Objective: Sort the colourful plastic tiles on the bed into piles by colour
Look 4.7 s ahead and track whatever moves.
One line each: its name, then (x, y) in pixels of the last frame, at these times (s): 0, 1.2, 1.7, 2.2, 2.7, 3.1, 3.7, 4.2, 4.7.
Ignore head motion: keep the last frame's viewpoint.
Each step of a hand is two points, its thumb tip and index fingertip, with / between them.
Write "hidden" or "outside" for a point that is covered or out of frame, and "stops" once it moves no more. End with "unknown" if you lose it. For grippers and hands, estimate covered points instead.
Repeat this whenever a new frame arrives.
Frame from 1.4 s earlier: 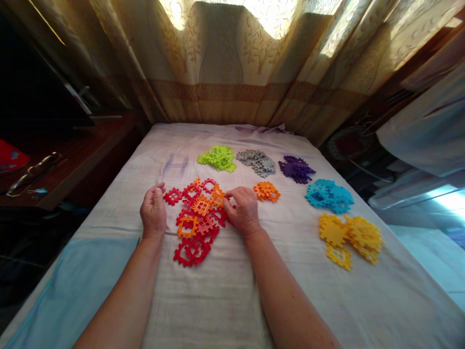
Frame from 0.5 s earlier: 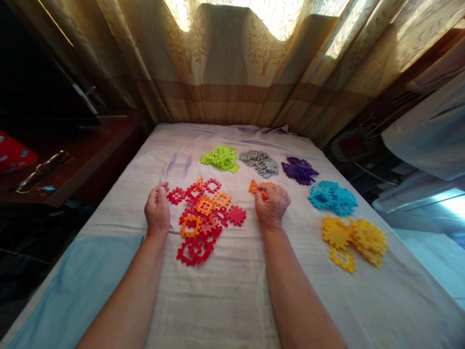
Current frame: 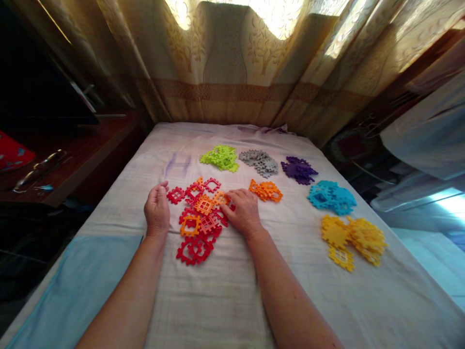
orange patterned tile: (221, 199) (277, 188) (273, 189) (275, 191) hidden hidden hidden hidden hidden
orange lattice square tile: (205, 205) (205, 205) (205, 205) (204, 204) (210, 199) (260, 185) (265, 187) hidden hidden
orange open frame tile: hidden hidden hidden hidden hidden (207, 203) (207, 203) (211, 202) (227, 196)
right hand: (223, 203)/(224, 197) (288, 192)/(286, 188) (280, 191)/(277, 185) (206, 213)/(208, 203) (215, 205)/(217, 197) (259, 190)/(263, 185) (242, 194)/(236, 189) (222, 206)/(215, 204) (226, 202)/(234, 197)

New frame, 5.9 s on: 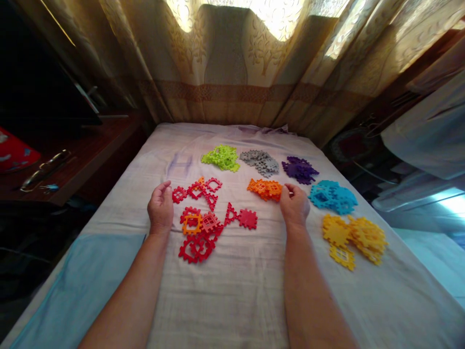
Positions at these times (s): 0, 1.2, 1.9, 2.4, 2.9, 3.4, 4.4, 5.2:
orange square frame tile: (193, 224) (197, 216) (277, 188) (276, 187) hidden hidden hidden hidden
orange triangle tile: (201, 181) (201, 181) (201, 181) (206, 188) (207, 190) (200, 192) (254, 185) (252, 185)
red window square tile: (179, 195) (179, 195) hidden hidden (189, 195) (192, 204) stops
red pentagon frame tile: (214, 184) (214, 184) (214, 184) (214, 184) (217, 188) (218, 187) (219, 185) (212, 199)
left hand: (169, 188)/(170, 183) (169, 188)/(170, 182) (196, 195)/(191, 183) (202, 198)/(204, 197) (187, 187)/(192, 196) (180, 182)/(188, 187) stops
right hand: (285, 188)/(283, 186) (198, 222)/(198, 207) (273, 187)/(279, 181) (241, 190)/(236, 186) (214, 195)/(211, 187) (202, 193)/(203, 190) (259, 187)/(256, 183) (218, 200)/(215, 194)

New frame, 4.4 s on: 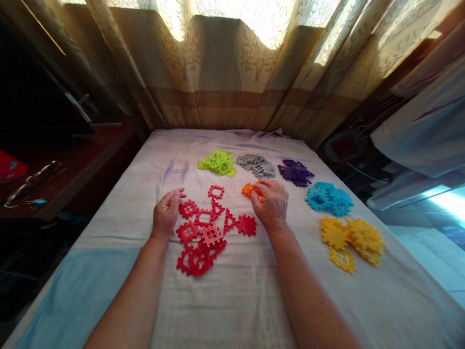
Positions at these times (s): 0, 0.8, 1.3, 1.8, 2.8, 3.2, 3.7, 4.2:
solid red square tile: (246, 225) (244, 235) (243, 241) (248, 247) (289, 240) (291, 243) stops
red triangle tile: (230, 221) (230, 221) (230, 221) (230, 221) (230, 221) (230, 221) (236, 229) (272, 221)
red pentagon frame tile: (216, 192) (209, 206) stops
left hand: (177, 192)/(184, 195) (178, 192)/(184, 193) (178, 192)/(184, 193) (170, 207)/(178, 205) (218, 262)/(209, 229) stops
right hand: (256, 192)/(253, 188) (216, 207)/(212, 201) (247, 224)/(239, 212) (239, 245)/(244, 223) (280, 232)/(285, 224) (247, 240)/(239, 224) (237, 234)/(236, 232) (273, 224)/(271, 223)

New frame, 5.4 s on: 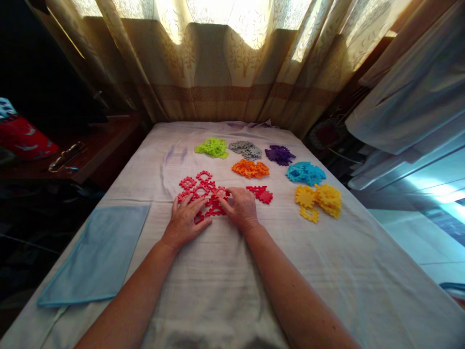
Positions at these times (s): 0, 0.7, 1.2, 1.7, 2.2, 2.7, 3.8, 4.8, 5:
red lattice square tile: (221, 196) (267, 189) (267, 188) (267, 188) hidden hidden hidden hidden hidden
red triangle tile: (216, 210) (216, 210) (216, 210) (216, 211) (242, 188) (253, 189) stops
red triangle tile: hidden (216, 200) (216, 200) (216, 200) (216, 200) (216, 200) (219, 197) (263, 201) (262, 201)
left hand: (209, 218)/(207, 200) (205, 213)/(206, 202) (177, 197)/(178, 191) (177, 197)/(177, 190) (177, 198)/(177, 191) (178, 198)/(177, 191) (177, 198)/(178, 191) (178, 199)/(180, 192) (182, 200)/(180, 188)
right hand: (221, 197)/(225, 192) (266, 189)/(270, 189) (246, 192)/(244, 192) (226, 215)/(225, 212) (248, 197)/(250, 199) (252, 195)/(257, 200) (226, 202)/(229, 203) (272, 202)/(271, 202) (268, 196)/(267, 198)

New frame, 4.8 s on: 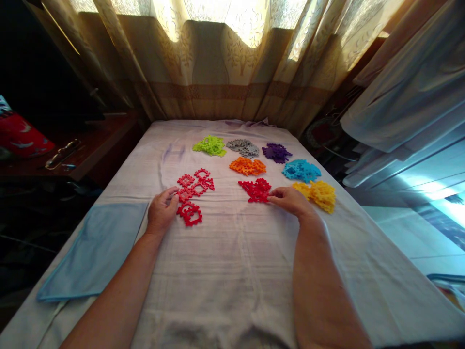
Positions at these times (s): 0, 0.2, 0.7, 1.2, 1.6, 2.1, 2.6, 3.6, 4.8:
red square frame tile: (192, 215) (192, 215) (201, 217) (212, 207) (265, 193) (264, 191) (264, 190) hidden hidden
red round-holed frame tile: (187, 209) (187, 209) (187, 209) (187, 209) (187, 209) (187, 209) (187, 209) (210, 206) hidden
red patterned square tile: (185, 194) (185, 194) (185, 194) (185, 194) (185, 194) (185, 194) (185, 194) (194, 196) (210, 204)
left hand: (176, 196)/(178, 189) (180, 197)/(178, 186) (190, 204)/(187, 191) (189, 202)/(186, 191) (185, 200)/(185, 190) (182, 202)/(178, 189) (172, 201)/(172, 201) (191, 205)/(192, 206) (200, 212)/(206, 205)
right hand: (268, 198)/(267, 199) (265, 193)/(263, 195) (209, 222)/(206, 202) (216, 216)/(218, 202) (266, 197)/(272, 191) (265, 194)/(269, 185) (227, 205)/(226, 201) (212, 212)/(219, 205) (208, 215)/(215, 203)

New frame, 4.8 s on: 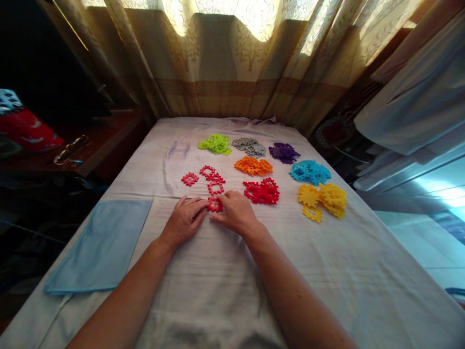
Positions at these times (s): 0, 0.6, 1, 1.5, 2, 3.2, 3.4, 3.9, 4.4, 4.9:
red patterned square tile: (214, 205) (217, 206) (264, 183) (266, 184) (270, 186) hidden hidden hidden hidden hidden
red square frame tile: (215, 189) (215, 189) (215, 189) (215, 189) (217, 191) (258, 192) (265, 191) (270, 191) hidden hidden
red window square tile: (190, 178) (190, 178) (190, 178) (193, 178) hidden (202, 200) stops
red pentagon frame tile: (207, 172) (207, 172) (207, 172) (207, 172) (210, 175) (211, 190) stops
red triangle tile: (217, 179) (217, 179) (217, 179) (217, 179) (217, 179) (217, 179) (217, 179) (217, 179) (222, 194) (235, 188)
left hand: (204, 212)/(210, 205) (203, 211)/(209, 204) (201, 209)/(206, 204) (204, 184)/(196, 170) (213, 187)/(212, 178) (194, 202)/(191, 192) (193, 201)/(192, 193) stops
right hand: (211, 215)/(219, 203) (214, 213)/(223, 203) (259, 184)/(268, 182) (263, 181)/(263, 182) (230, 195)/(229, 192) (252, 193)/(261, 188) (261, 192)/(271, 189) (240, 199)/(238, 192) (224, 199)/(221, 195) (235, 192)/(233, 190)

